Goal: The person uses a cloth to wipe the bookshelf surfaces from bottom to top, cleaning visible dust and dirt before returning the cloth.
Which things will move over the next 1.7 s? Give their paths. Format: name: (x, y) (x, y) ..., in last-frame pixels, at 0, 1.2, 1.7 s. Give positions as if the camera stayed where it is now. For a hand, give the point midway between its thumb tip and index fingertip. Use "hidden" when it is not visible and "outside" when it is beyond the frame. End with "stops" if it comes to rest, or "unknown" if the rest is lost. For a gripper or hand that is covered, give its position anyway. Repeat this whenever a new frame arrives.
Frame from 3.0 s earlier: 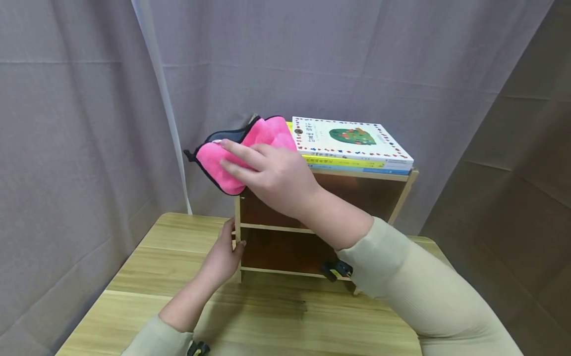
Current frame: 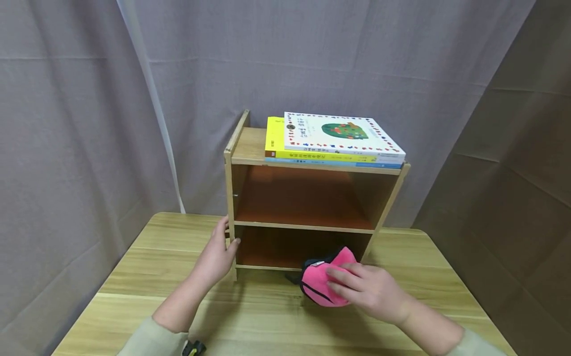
pink cloth with black trim: (329, 278) (338, 329) (340, 321)
right hand: (342, 282) (336, 345) (330, 339)

